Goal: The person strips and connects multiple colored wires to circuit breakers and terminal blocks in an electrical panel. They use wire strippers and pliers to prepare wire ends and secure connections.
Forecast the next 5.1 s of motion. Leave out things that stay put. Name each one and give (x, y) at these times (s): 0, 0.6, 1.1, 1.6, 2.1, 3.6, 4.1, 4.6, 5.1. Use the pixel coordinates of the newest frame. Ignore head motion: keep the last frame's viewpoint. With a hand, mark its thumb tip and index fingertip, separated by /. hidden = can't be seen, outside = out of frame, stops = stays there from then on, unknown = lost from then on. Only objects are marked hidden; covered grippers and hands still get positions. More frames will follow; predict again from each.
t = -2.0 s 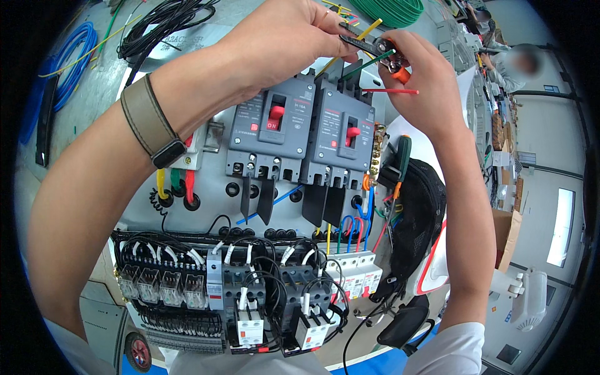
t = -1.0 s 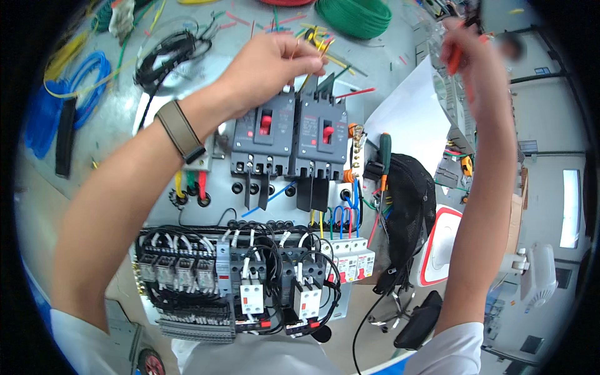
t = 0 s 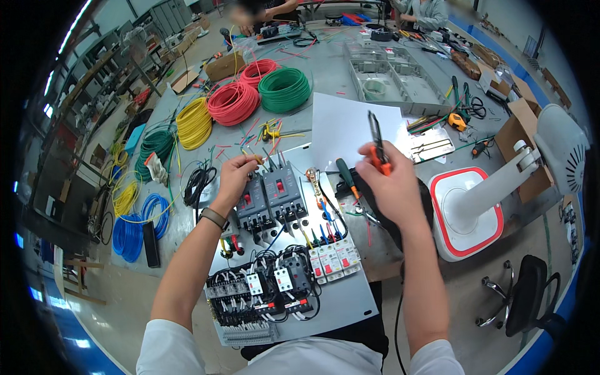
orange-handled wire stripper: (379, 150) (303, 242) (325, 216) (313, 99) (305, 128) (274, 127) (277, 122) (279, 121) (292, 111)
short yellow wire: (256, 159) (252, 168) (264, 158) (267, 154) (258, 156) hidden hidden hidden hidden
short green wire: (270, 155) (270, 155) (270, 155) (270, 155) (270, 155) (264, 144) (265, 144) (266, 142) (271, 142)
left hand: (254, 163)/(260, 159) (249, 169)/(254, 167) (261, 161)/(267, 158) (265, 160)/(268, 159) (256, 161)/(254, 151) (265, 151)/(269, 149) (264, 150)/(269, 150) (267, 147)/(271, 147) (271, 149)/(273, 148)
right hand: (356, 169)/(359, 158) (312, 247)/(304, 223) (315, 223)/(321, 211) (294, 106)/(300, 97) (287, 136)/(291, 129) (261, 144)/(263, 136) (263, 142)/(266, 132) (263, 141)/(267, 131) (275, 124)/(279, 115)

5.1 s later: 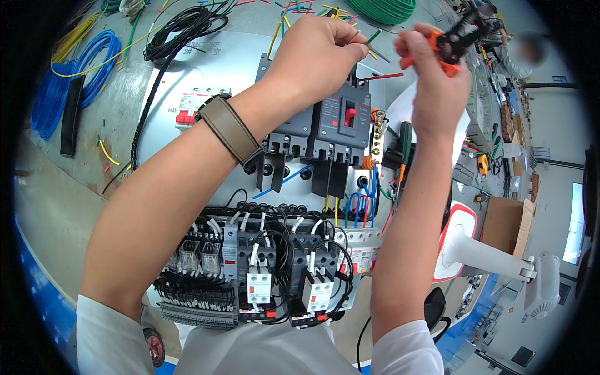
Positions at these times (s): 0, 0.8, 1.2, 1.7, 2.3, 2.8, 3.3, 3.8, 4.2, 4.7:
orange-handled wire stripper: (446, 48) (393, 64) (393, 62) (391, 60) (466, 47) (414, 61) (421, 44) stops
short green wire: (368, 42) (366, 47) (368, 45) (368, 42) (361, 47) (360, 59) stops
short red wire: (381, 77) (381, 77) (381, 77) (381, 77) (381, 77) (374, 71) (376, 48) (370, 45) (375, 46) (377, 48)
left hand: (364, 51)/(360, 50) (364, 57)/(366, 59) (367, 58)/(367, 59) (363, 56)/(368, 56) (364, 56)/(363, 45) (356, 66)/(353, 52) (374, 55)/(372, 55) (371, 51)/(373, 54) (379, 51)/(376, 58) (379, 52)/(378, 59)
right hand: (412, 35)/(413, 28) (396, 74)/(394, 49) (394, 76)/(392, 50) (395, 71)/(395, 54) (443, 45)/(442, 38) (380, 70)/(384, 62) (382, 46)/(384, 40) (381, 39)/(385, 39) stops

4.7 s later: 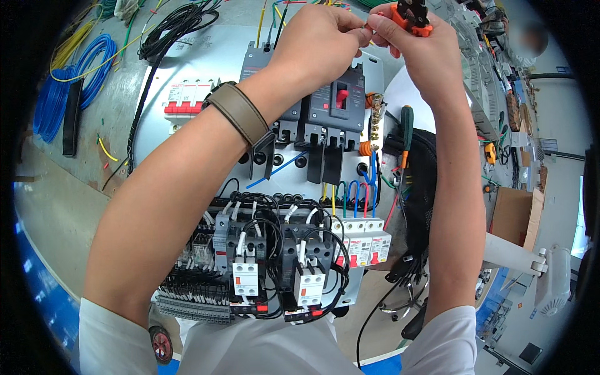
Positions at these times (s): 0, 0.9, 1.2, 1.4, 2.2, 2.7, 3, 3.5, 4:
orange-handled wire stripper: (412, 18) (396, 58) (396, 59) (396, 58) (410, 52) (431, 125) (367, 199) (330, 201) (334, 203)
short red wire: (367, 29) (371, 36) (372, 37) (373, 37) (374, 36) (371, 53) (367, 56) stops
left hand: (370, 33)/(370, 40) (366, 48)/(365, 48) (367, 48)/(366, 46) (367, 48)/(366, 47) (369, 48)/(365, 49) (367, 58)/(360, 52) (360, 64)/(354, 49) (142, 175)/(151, 161) (189, 207)/(187, 191)
right hand: (376, 21)/(377, 23) (399, 74)/(404, 53) (399, 75)/(403, 55) (397, 73)/(403, 55) (418, 54)/(422, 41) (409, 124)/(409, 107) (343, 196)/(360, 161) (318, 212)/(329, 175) (319, 212)/(331, 174)

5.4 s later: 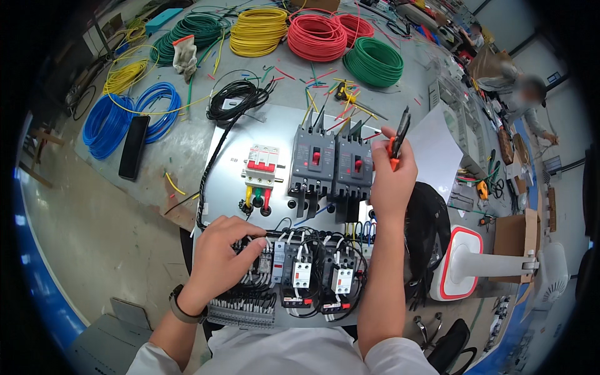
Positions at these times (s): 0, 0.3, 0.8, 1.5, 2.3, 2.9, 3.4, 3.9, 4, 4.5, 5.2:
orange-handled wire stripper: (395, 148) (413, 156) (411, 157) (413, 159) (401, 157) (399, 155) (411, 146) (410, 128) (410, 128) (409, 125) (399, 125)
short red wire: (371, 137) (371, 137) (371, 137) (371, 137) (374, 116) (387, 120) (390, 123) (395, 127) stops
left hand: (259, 244)/(259, 235) (261, 242)/(260, 232) (261, 245)/(264, 231) (359, 172)/(361, 156) (374, 123)/(377, 125) (381, 123)/(378, 127) (384, 127)/(385, 131) (387, 131)/(390, 129) (387, 131)/(391, 129) (389, 132)/(392, 130) (392, 131)/(394, 129)
right hand: (377, 141)/(381, 133) (401, 146)/(403, 141) (430, 153)/(401, 140) (432, 157)/(405, 147) (423, 154)/(396, 142) (415, 153)/(392, 144) (397, 156)/(402, 141) (400, 138)/(404, 127) (402, 139)/(406, 128) (404, 138)/(410, 127) (396, 138)/(402, 131)

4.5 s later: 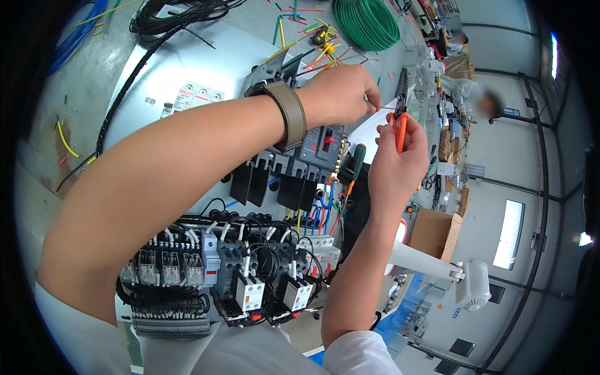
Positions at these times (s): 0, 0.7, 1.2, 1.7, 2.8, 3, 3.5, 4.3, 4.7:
orange-handled wire stripper: (400, 114) (388, 108) (388, 106) (388, 107) (388, 107) (388, 105) (389, 118) (379, 118) (392, 123)
left hand: (371, 109)/(372, 107) (374, 109)/(375, 106) (374, 108)/(376, 107) (373, 107)/(375, 105) (373, 108)/(378, 106) (372, 108)/(377, 107) (370, 112)/(367, 108) (364, 112)/(358, 110) (367, 103)/(361, 108)
right hand: (390, 126)/(398, 116) (380, 122)/(386, 115) (378, 121)/(386, 112) (379, 119)/(384, 112) (382, 118)/(383, 113) (380, 118)/(380, 114) (381, 124)/(377, 118) (376, 124)/(363, 117) (394, 127)/(380, 114)

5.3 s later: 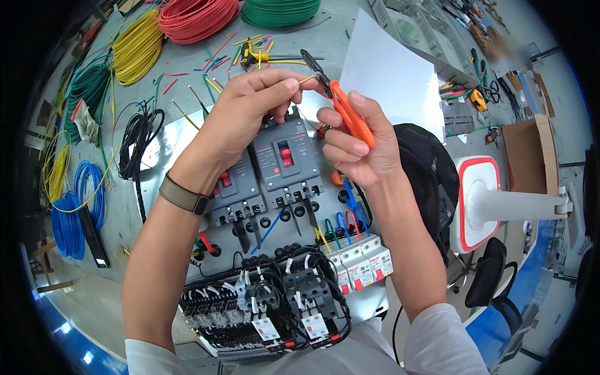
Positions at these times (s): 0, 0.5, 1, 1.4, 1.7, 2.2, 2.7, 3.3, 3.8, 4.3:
orange-handled wire stripper: (333, 90) (324, 89) (318, 85) (327, 82) (334, 72) (327, 69) (325, 72) (320, 69) (319, 78) (317, 71)
right hand: (354, 93)/(326, 89) (347, 86)/(316, 90) (333, 92)/(308, 87) (330, 98)/(323, 71) (332, 101)/(326, 53) (321, 98)/(319, 44) (316, 103)/(319, 49) (306, 103)/(318, 54) (309, 100)/(313, 65) (302, 102)/(314, 47)

